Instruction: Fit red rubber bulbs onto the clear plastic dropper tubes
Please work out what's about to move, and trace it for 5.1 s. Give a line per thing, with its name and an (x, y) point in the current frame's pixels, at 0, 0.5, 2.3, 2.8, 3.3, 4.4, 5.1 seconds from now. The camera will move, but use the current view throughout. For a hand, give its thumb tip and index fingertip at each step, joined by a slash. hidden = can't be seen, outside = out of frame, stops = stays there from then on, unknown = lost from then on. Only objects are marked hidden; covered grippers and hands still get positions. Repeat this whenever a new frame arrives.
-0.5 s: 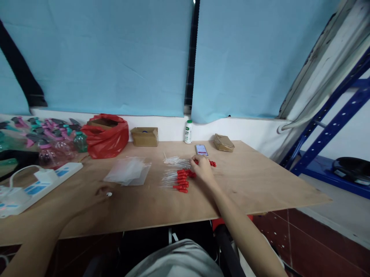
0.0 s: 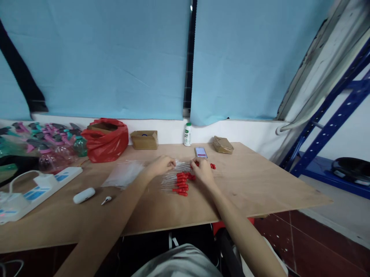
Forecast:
left hand: (176, 162)/(174, 158) (171, 173)/(173, 172) (172, 167)/(176, 165) (173, 167)/(176, 165) (175, 162)/(177, 166) (179, 163)/(182, 162) (178, 164)/(181, 161)
right hand: (193, 161)/(192, 167) (196, 154)/(195, 157) (206, 160)/(212, 164) unknown

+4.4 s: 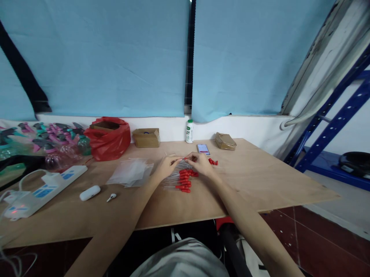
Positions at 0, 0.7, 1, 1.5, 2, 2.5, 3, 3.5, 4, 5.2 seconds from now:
left hand: (181, 160)/(185, 159) (181, 160)/(184, 158) (182, 160)/(184, 161) (182, 160)/(183, 160) (182, 161)/(183, 160) (183, 162)/(183, 161) (183, 163)/(183, 162) (181, 159)/(182, 159) (181, 160)/(182, 160) (164, 146)/(170, 146)

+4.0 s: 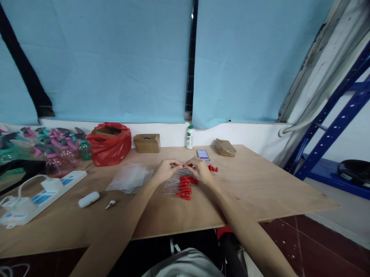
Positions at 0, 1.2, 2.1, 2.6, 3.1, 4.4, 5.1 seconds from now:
left hand: (182, 167)/(182, 166) (165, 152)/(172, 153) (165, 153)/(169, 161) (166, 155)/(168, 162) (166, 154)/(169, 163) (165, 157)/(166, 162) (166, 158)/(167, 162)
right hand: (185, 167)/(184, 167) (188, 161)/(187, 160) (185, 163)/(185, 163) (184, 164)/(184, 164) stops

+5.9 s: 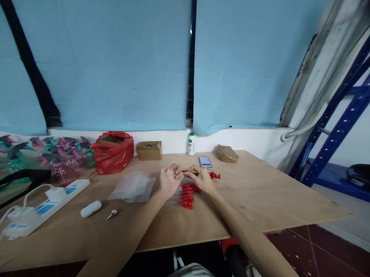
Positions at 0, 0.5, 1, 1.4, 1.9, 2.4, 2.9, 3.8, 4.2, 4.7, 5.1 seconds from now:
red rubber bulb: (185, 171) (185, 172) (184, 171) (185, 171) (189, 178) (185, 190) (185, 191) hidden hidden hidden hidden
clear plastic dropper tube: (178, 171) (177, 172) (177, 171) (178, 171) (180, 179) (177, 191) (176, 191) hidden hidden hidden hidden
clear plastic dropper tube: hidden hidden hidden hidden hidden hidden hidden (183, 176) (182, 177) (182, 173) (182, 167)
left hand: (170, 165)/(172, 170) (168, 163)/(169, 169) (169, 164)/(169, 170) (170, 164)/(170, 170) (170, 164)/(170, 168) (177, 177)/(179, 177) (165, 175)/(172, 166) (183, 180)/(184, 181) (180, 182)/(182, 182) (180, 176)/(183, 178) (182, 170)/(184, 169)
right hand: (186, 174)/(187, 175) (185, 174)/(184, 173) (185, 173)/(185, 172) (186, 172)/(187, 173) (189, 180)/(190, 179) (185, 200)/(188, 195) (184, 202)/(187, 196) (197, 166)/(199, 172) (208, 161)/(208, 166) (216, 170)/(219, 171) (215, 172)/(219, 176)

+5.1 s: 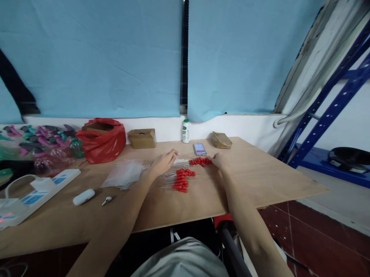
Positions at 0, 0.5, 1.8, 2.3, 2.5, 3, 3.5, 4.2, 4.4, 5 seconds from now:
red rubber bulb: (212, 160) (203, 148) (187, 154) (185, 154) (185, 155) (184, 157) stops
left hand: (176, 157)/(178, 155) (178, 157)/(179, 160) (181, 159)/(184, 159) (181, 157)/(183, 158) (181, 157)/(184, 158) (181, 158)/(183, 161) (180, 156)/(182, 159) (179, 157)/(179, 158) stops
right hand: (208, 158)/(212, 161) (203, 150)/(201, 146) (186, 154)/(185, 155) (184, 156)/(184, 155) (185, 157)/(185, 155) (183, 158)/(184, 159) stops

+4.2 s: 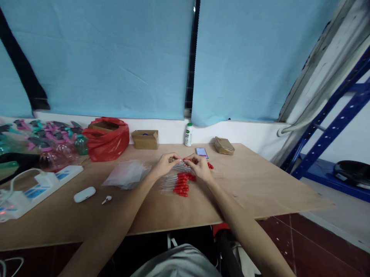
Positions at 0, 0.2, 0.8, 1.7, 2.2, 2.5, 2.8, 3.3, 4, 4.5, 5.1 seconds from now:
red rubber bulb: (184, 160) (185, 160) (184, 160) (182, 157) (184, 158) (184, 158) (184, 158) (183, 157) (183, 158) (183, 158) (181, 172)
clear plastic dropper tube: (177, 159) (178, 160) (178, 160) (175, 157) (176, 158) (177, 158) (176, 158) (175, 158) (175, 158) (176, 158) (174, 175)
left hand: (181, 160)/(181, 161) (181, 161)/(181, 161) (182, 161)/(182, 161) (164, 147)/(167, 155) (165, 148)/(168, 157) (166, 149)/(169, 157) (166, 149)/(169, 157) (164, 149)/(167, 156) (166, 150)/(168, 156) (167, 150)/(169, 157) (156, 148)/(160, 154)
right hand: (185, 160)/(185, 160) (185, 161)/(185, 161) (184, 161)/(184, 161) (184, 159)/(183, 158) (184, 160)/(184, 160) (184, 160)/(184, 161) (184, 159)/(184, 159) (184, 159)/(183, 157) (185, 160)/(185, 159) (184, 161)/(184, 160) (181, 174)/(181, 173)

